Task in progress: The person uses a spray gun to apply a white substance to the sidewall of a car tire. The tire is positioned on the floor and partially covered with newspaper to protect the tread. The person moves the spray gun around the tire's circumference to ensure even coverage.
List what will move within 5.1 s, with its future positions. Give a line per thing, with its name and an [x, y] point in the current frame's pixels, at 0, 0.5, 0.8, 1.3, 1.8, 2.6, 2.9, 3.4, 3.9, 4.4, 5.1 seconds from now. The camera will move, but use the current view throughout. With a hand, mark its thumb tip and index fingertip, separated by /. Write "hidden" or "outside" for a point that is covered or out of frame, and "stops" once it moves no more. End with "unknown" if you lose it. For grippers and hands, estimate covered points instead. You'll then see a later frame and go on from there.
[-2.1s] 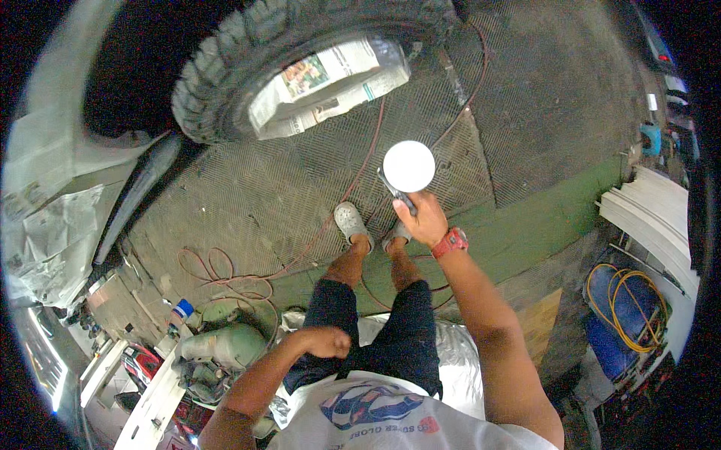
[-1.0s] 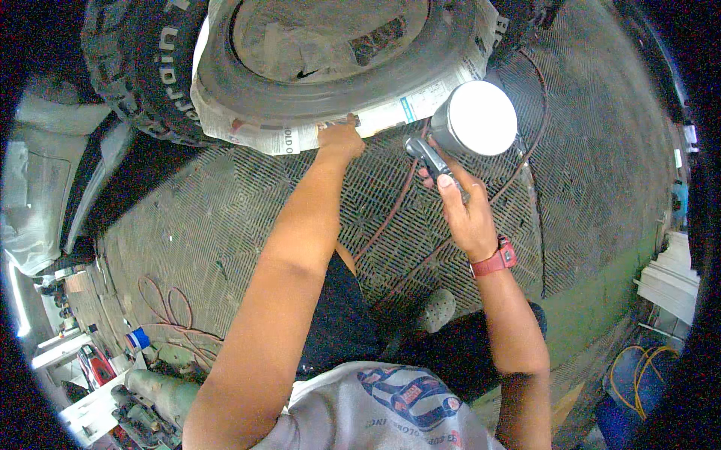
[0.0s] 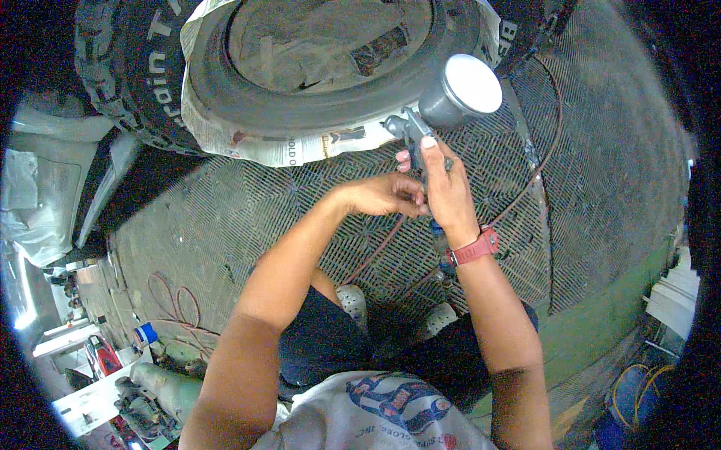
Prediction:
paint spray gun with white-lidded cup: [430, 123] [445, 125] [450, 127] [463, 135] [490, 140] [505, 127] [513, 126] [522, 133] [529, 133] [536, 135] [510, 135]
left hand: [423, 211]/[422, 207] [435, 219]/[429, 213] [388, 160]/[377, 138] [357, 117]/[342, 114] [437, 78]/[428, 72] [427, 78]/[419, 75] [428, 28]/[429, 17] outside [437, 52]/[430, 35] [475, 66]/[467, 70] [390, 124]/[385, 110]
right hand: [428, 137]/[415, 127] [450, 135]/[428, 134] [436, 147]/[427, 134] [450, 156]/[443, 133] [492, 156]/[459, 153] [503, 142]/[468, 136] [522, 142]/[479, 133] [538, 152]/[488, 135] [544, 151]/[496, 133] [545, 151]/[500, 134] [518, 156]/[476, 141]

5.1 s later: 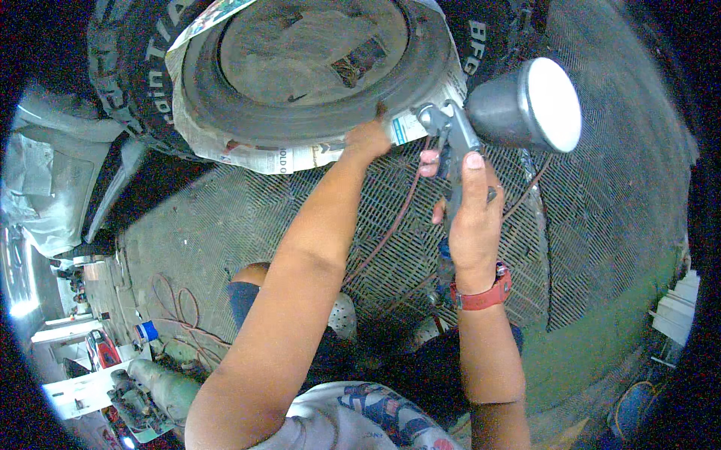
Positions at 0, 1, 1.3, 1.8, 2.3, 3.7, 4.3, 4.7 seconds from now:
paint spray gun with white-lidded cup: [467, 132] [438, 134] [436, 131] [434, 128] [469, 130] [476, 126] [467, 125] [457, 123]
left hand: [380, 136]/[376, 122] [312, 137]/[303, 130] [327, 139]/[317, 136] [240, 65]/[232, 62] [305, 8]/[293, 8] [214, 40]/[221, 38] [268, 60]/[238, 23] [253, 112]/[236, 93]
right hand: [473, 151]/[437, 142] [422, 165]/[415, 134] [413, 165]/[408, 136] [421, 157]/[414, 130] [486, 144]/[442, 138] [495, 144]/[450, 135] [484, 142]/[443, 134] [473, 141]/[433, 135]

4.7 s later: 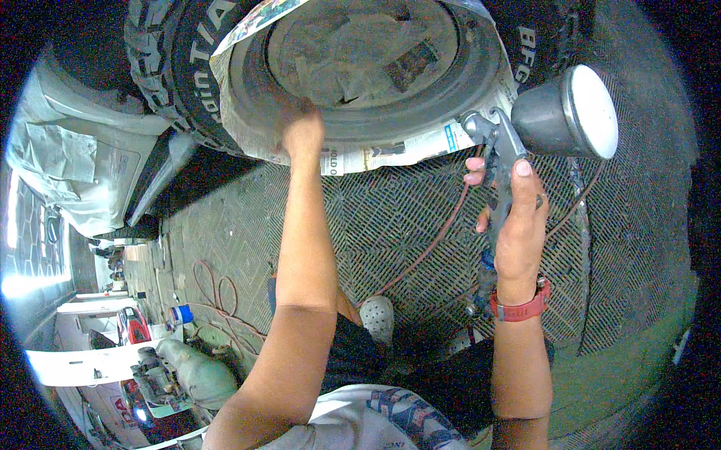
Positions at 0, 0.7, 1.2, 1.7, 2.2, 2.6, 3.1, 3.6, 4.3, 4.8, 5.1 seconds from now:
paint spray gun with white-lidded cup: [511, 136] [527, 141] [533, 141] [514, 141] [500, 139] [446, 142] [447, 149] [453, 145] [494, 146] [535, 157] [536, 155]
left hand: [308, 110]/[291, 91] [442, 49]/[435, 48] [490, 104]/[485, 91] [369, 157]/[363, 149] [323, 124]/[303, 133] [340, 142]/[322, 150] [298, 102]/[301, 108] [300, 106]/[298, 104] [350, 45]/[340, 46] [461, 66]/[453, 63] [481, 119]/[471, 105]
right hand: [526, 157]/[487, 146] [540, 158]/[501, 147] [548, 159]/[509, 145] [522, 161]/[487, 151] [489, 165]/[481, 134] [443, 186]/[426, 154] [436, 187]/[427, 157] [449, 180]/[434, 147] [509, 169]/[470, 146] [553, 181]/[520, 143] [554, 182]/[518, 146]

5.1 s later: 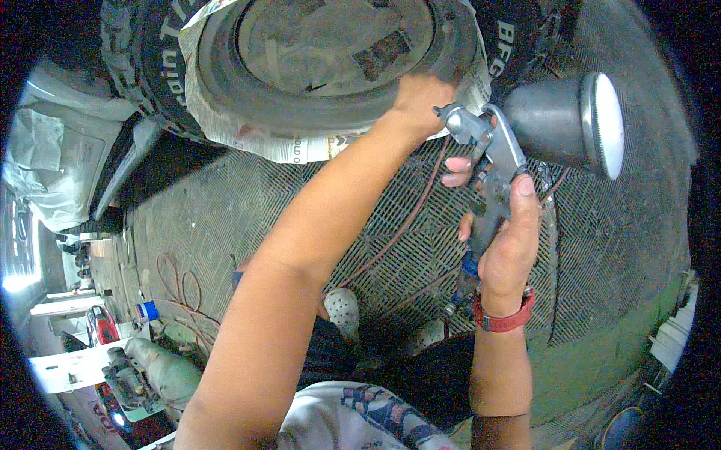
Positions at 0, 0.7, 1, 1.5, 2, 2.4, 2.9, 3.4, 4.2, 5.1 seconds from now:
paint spray gun with white-lidded cup: [506, 143] [512, 145] [503, 144] [496, 143] [482, 145] [473, 140] [467, 141] [476, 140] [479, 141] [491, 142]
left hand: [447, 110]/[437, 97] [418, 133]/[408, 118] [326, 148]/[322, 143] [349, 135]/[342, 133] [387, 131]/[381, 127] [324, 144]/[316, 135] [394, 147]/[391, 115] [325, 158]/[321, 145] [391, 142]/[385, 120] [425, 108]/[420, 93]
right hand: [526, 170]/[487, 134] [525, 170]/[489, 137] [518, 166]/[473, 148] [500, 165]/[480, 133] [490, 162]/[456, 147] [476, 161]/[456, 133] [466, 164]/[452, 135] [477, 162]/[461, 135] [478, 164]/[463, 133] [504, 158]/[465, 153]

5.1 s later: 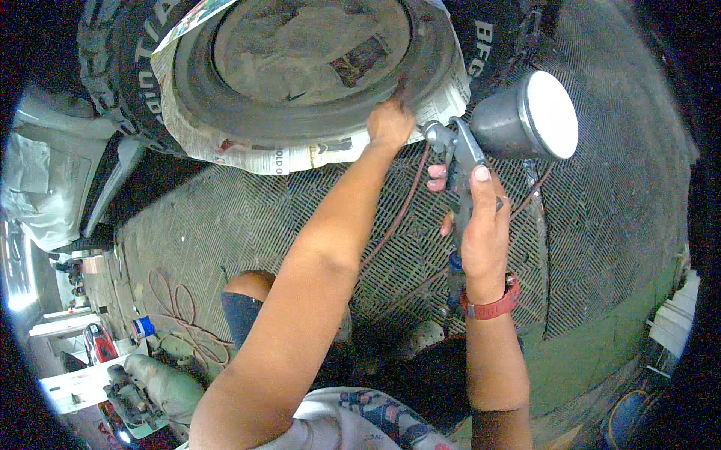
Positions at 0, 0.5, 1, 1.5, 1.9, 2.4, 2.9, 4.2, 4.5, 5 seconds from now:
paint spray gun with white-lidded cup: [474, 144] [456, 136] [461, 140] [494, 140] [489, 136] [488, 135] [488, 136] [431, 148] stops
left hand: [408, 108]/[404, 93] [303, 129]/[295, 126] [336, 134]/[327, 130] [429, 70]/[424, 63] outside [203, 43]/[207, 28] [358, 26]/[359, 20] [431, 248]/[430, 246] [430, 247]/[429, 245] [431, 245]/[422, 246]
right hand: [487, 160]/[449, 155] [449, 159]/[441, 133] [452, 164]/[446, 136] [505, 160]/[466, 147] [502, 158]/[459, 147] [500, 157]/[459, 147] [493, 156]/[469, 131] [426, 162]/[412, 153] [424, 164]/[410, 155] [425, 162]/[407, 165]

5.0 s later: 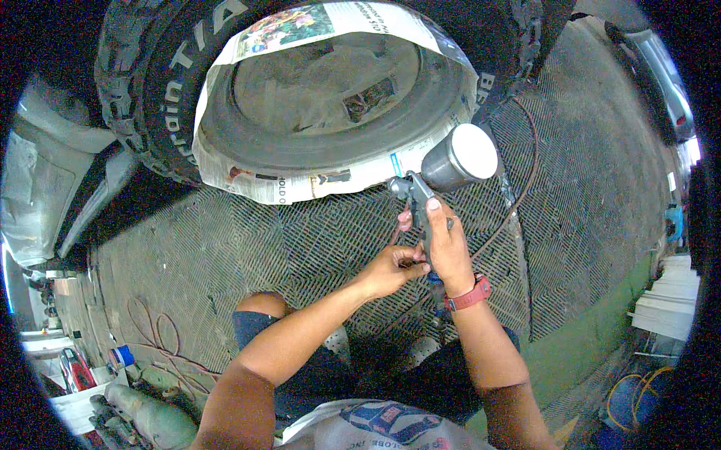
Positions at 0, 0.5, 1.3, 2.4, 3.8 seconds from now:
right hand: [432, 199]/[410, 201] [427, 198]/[411, 188] [424, 199]/[411, 186] [432, 197]/[409, 197] [422, 200]/[409, 184]

